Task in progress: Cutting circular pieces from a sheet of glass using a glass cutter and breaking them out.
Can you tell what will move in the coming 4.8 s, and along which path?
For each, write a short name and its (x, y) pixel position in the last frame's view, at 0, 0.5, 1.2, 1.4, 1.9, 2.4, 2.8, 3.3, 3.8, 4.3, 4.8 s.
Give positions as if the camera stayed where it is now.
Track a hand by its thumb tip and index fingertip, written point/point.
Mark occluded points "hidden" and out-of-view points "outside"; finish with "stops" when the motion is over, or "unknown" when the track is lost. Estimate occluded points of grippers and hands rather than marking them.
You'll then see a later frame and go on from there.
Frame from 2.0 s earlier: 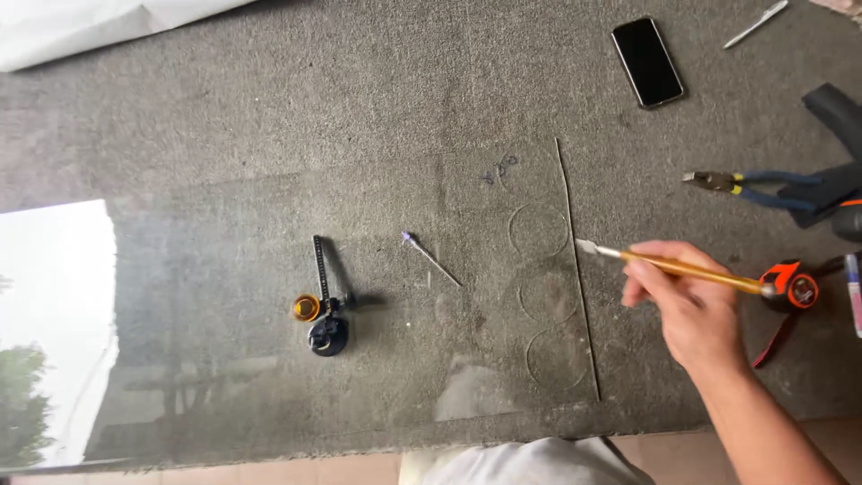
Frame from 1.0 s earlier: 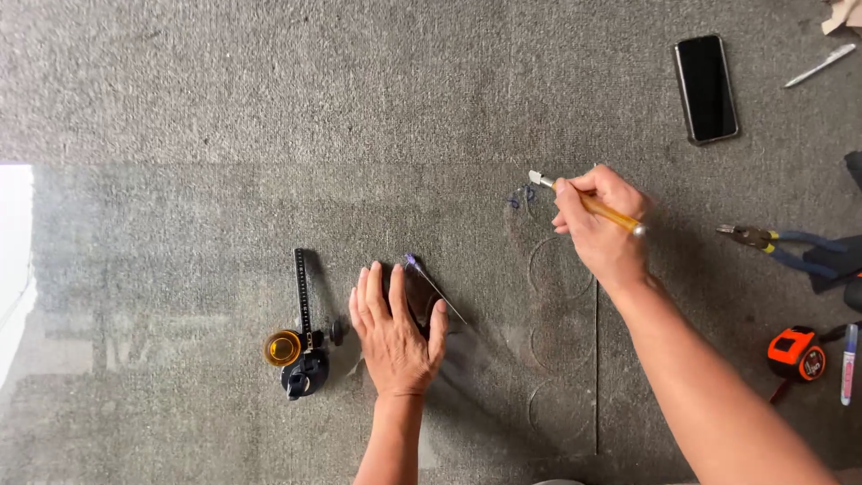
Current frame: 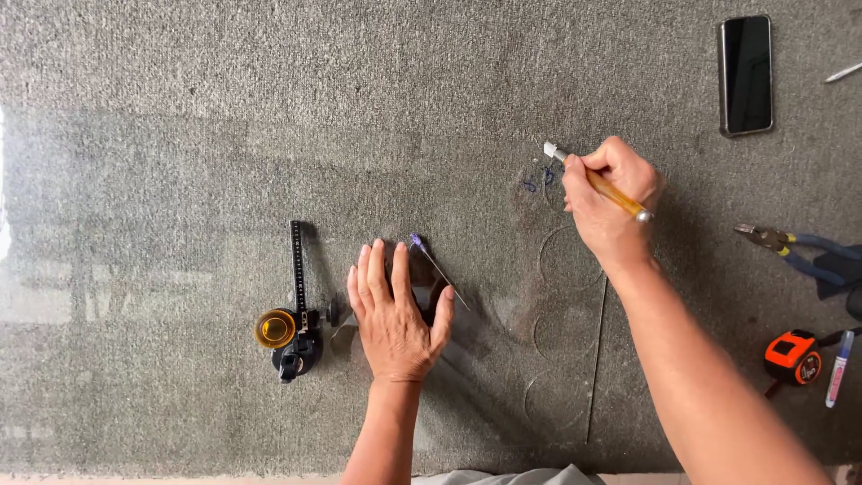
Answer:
yellow-handled glass cutter: (598, 182) (593, 184) (591, 201) (590, 212) (587, 247) (582, 284) (581, 313) (577, 355) (572, 400) (569, 437) (561, 482)
left hand: (451, 288)/(401, 245) (451, 289)/(399, 244) (451, 291)/(398, 246) (451, 291)/(398, 246) (450, 291)/(398, 246) (449, 292)/(397, 247) (448, 292)/(397, 250) (445, 292)/(397, 253) (441, 294)/(395, 255) (438, 294)/(392, 257) (436, 297)/(392, 263)
right hand: (576, 159)/(579, 169) (577, 159)/(581, 169) (572, 178)/(577, 189) (573, 188)/(578, 198) (570, 222)/(574, 232) (564, 258)/(568, 269) (563, 284)/(568, 297) (560, 324)/(566, 342) (555, 367)/(561, 387) (550, 401)/(556, 422) (545, 444)/(551, 467)

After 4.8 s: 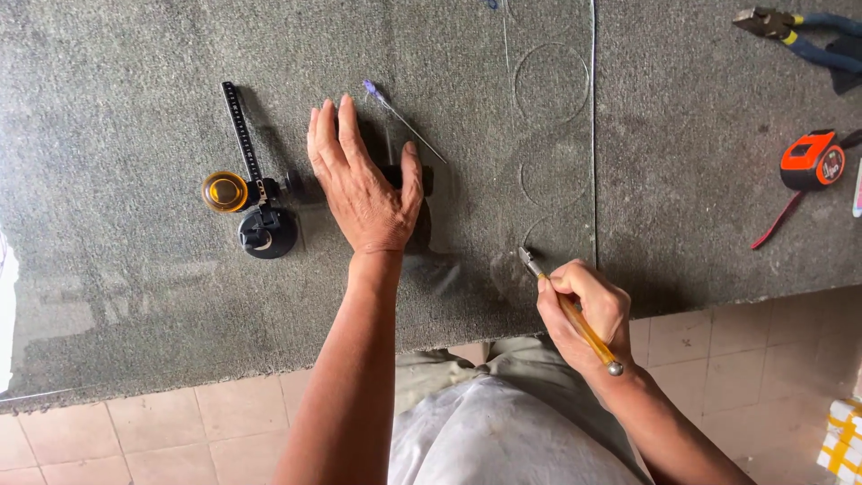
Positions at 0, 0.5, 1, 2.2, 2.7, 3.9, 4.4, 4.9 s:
yellow-handled glass cutter: (571, 311) (581, 390) (612, 438) (530, 353) (606, 366) (795, 243) (714, 267) (698, 291)
large glass sheet: (272, 168) (272, 168) (257, 158) (279, 223) (223, 221) (493, 307) stops
glass strip with scored circles: hidden hidden hidden hidden (620, 234) (607, 205) (596, 206) (592, 202)
left hand: (407, 146)/(344, 100) (417, 122)/(365, 72) outside (439, 345)/(466, 357) (446, 331)/(470, 343) (576, 318)/(582, 340) (581, 319)/(583, 320) (577, 317)/(577, 317)
right hand: (549, 279)/(558, 299) (555, 355)/(572, 376) (588, 428)/(578, 434) (502, 358)/(500, 366) (574, 356)/(573, 386) (750, 250)/(776, 254) (684, 281)/(685, 279) (666, 302)/(686, 298)

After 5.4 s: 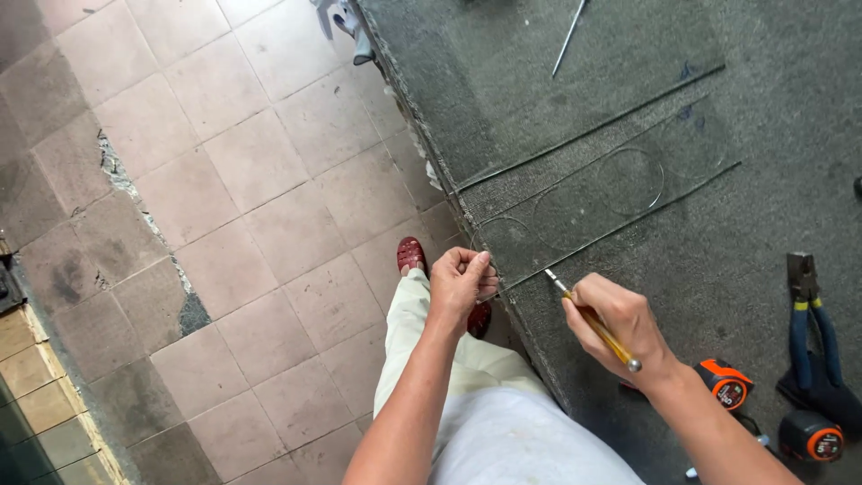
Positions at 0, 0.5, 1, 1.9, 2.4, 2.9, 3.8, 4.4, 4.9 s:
yellow-handled glass cutter: (593, 321) (555, 247) (553, 257) (672, 304) (687, 427) (627, 405) (584, 476) outside outside
glass strip with scored circles: (602, 197) (581, 206) (581, 207) (597, 197) stops
round glass piece: hidden hidden hidden (508, 295) (604, 313) (606, 311) (591, 331) (518, 433) (524, 459)
left hand: (485, 250)/(483, 259) (479, 259)/(478, 265) (480, 258)/(482, 263) (495, 293)/(500, 291) (594, 330)/(582, 325) (578, 301)/(582, 277) (588, 332)/(585, 324) (515, 407)/(509, 405) (519, 445)/(510, 440)
right hand: (564, 297)/(582, 312) (531, 235)/(544, 243) (528, 242)/(546, 254) (651, 273)/(632, 271) (670, 399)/(671, 397) (623, 379)/(623, 384) (568, 459)/(553, 463) outside outside

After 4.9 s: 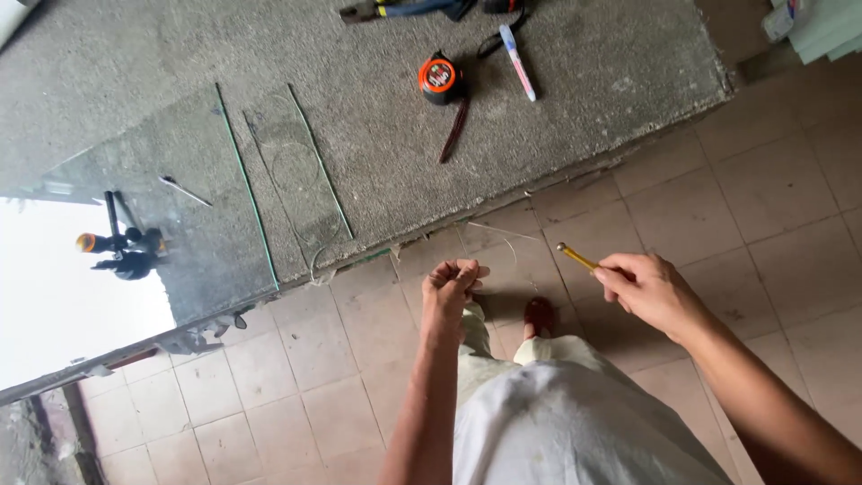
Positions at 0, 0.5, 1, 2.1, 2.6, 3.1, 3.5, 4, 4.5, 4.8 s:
yellow-handled glass cutter: (585, 263) (561, 243) (536, 219) hidden (528, 58) stops
blue-handled pliers: (397, 8) (397, 8) (397, 8) (397, 8) (366, 10) (481, 267) (466, 276) (453, 278) (449, 274) (448, 273)
round glass piece: (496, 256) (496, 243) (483, 241) (354, 208) (390, 211) (422, 203) (430, 202) stops
left hand: (477, 261)/(477, 267) (490, 250)/(490, 256) (466, 242)/(468, 246) (332, 205)/(334, 212) (368, 206)/(368, 207) (409, 195)/(405, 186) (417, 196)/(391, 165) stops
right hand: (596, 275)/(593, 291) (568, 252)/(572, 278) (535, 225)/(533, 233) (463, 33)/(453, 10) (392, 24)/(389, 9) (496, 295)/(488, 296) (474, 303)/(471, 292) (455, 298)/(459, 298) (452, 292)/(457, 296) (452, 290)/(457, 296)

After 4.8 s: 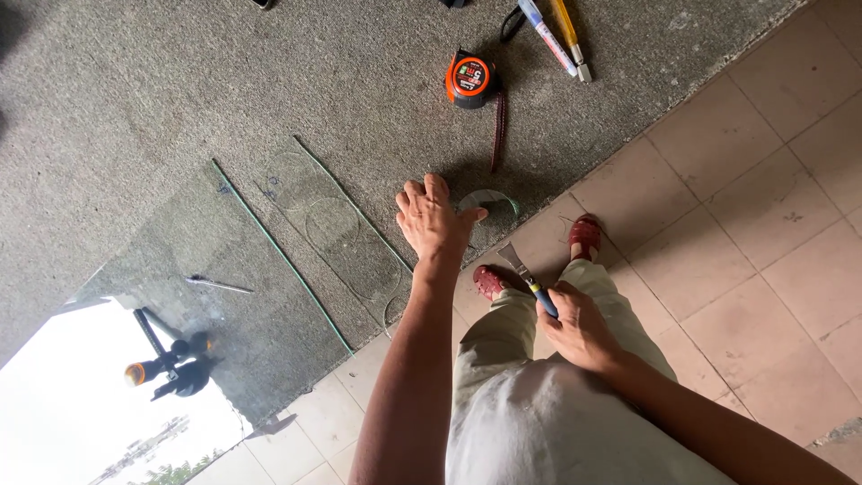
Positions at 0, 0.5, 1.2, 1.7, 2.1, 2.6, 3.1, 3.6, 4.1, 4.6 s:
yellow-handled glass cutter: (570, 30) (570, 30) (570, 30) (570, 30) (570, 30) (593, 35) (567, 49) (418, 221) (350, 289) (366, 305)
blue-handled pliers: (537, 290) (538, 290) (593, 284) (689, 71) outside (618, 34) stops
glass strip with scored circles: (334, 229) (334, 229) (334, 229) (334, 229) (334, 229) (334, 229) (338, 234) (342, 286) (354, 281) (357, 275)
round glass piece: (488, 216) (488, 215) (493, 214) (399, 139) (386, 62) (377, 63) stops
left hand: (483, 214)/(443, 193) (482, 215)/(441, 194) (483, 224)/(449, 205) (376, 139)/(365, 137) (359, 64)/(334, 69) (435, 326)/(434, 340) (382, 325)/(402, 332) (383, 359)/(395, 353) (393, 340)/(401, 339) (394, 332)/(403, 330)
right hand: (541, 304)/(547, 307) (544, 305)/(548, 308) (595, 311)/(576, 301) (679, 117)/(680, 117) (606, 33)/(618, 3) (587, 30)/(605, 30) (549, 18)/(562, 20) (424, 223)/(424, 223) (372, 292)/(366, 288) (376, 304)/(373, 301)

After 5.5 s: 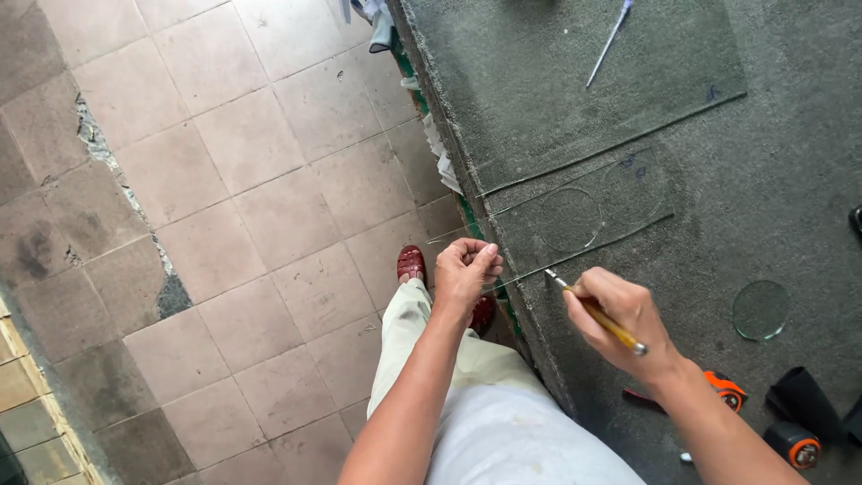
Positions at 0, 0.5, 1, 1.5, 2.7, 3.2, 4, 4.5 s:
yellow-handled glass cutter: (595, 313) (563, 252) (563, 269) (589, 271) (696, 482) (662, 443) (658, 446) outside
glass strip with scored circles: (566, 222) (545, 233) (548, 231) (542, 238) (592, 224) stops
square glass piece with scored circle: hidden hidden hidden hidden (627, 337) (606, 335) (616, 337) (597, 379)
left hand: (496, 249)/(493, 253) (491, 258)/(489, 261) (491, 256)/(490, 256) (480, 263)/(480, 263) (569, 362)/(574, 364) (601, 325)/(632, 299) (632, 310)/(643, 295) (602, 355)/(603, 358)
right hand: (568, 296)/(583, 313) (538, 236)/(549, 243) (540, 250)/(554, 260) (605, 270)/(587, 221) (655, 440)/(657, 447) (636, 404)/(636, 413) (630, 401)/(628, 419) outside

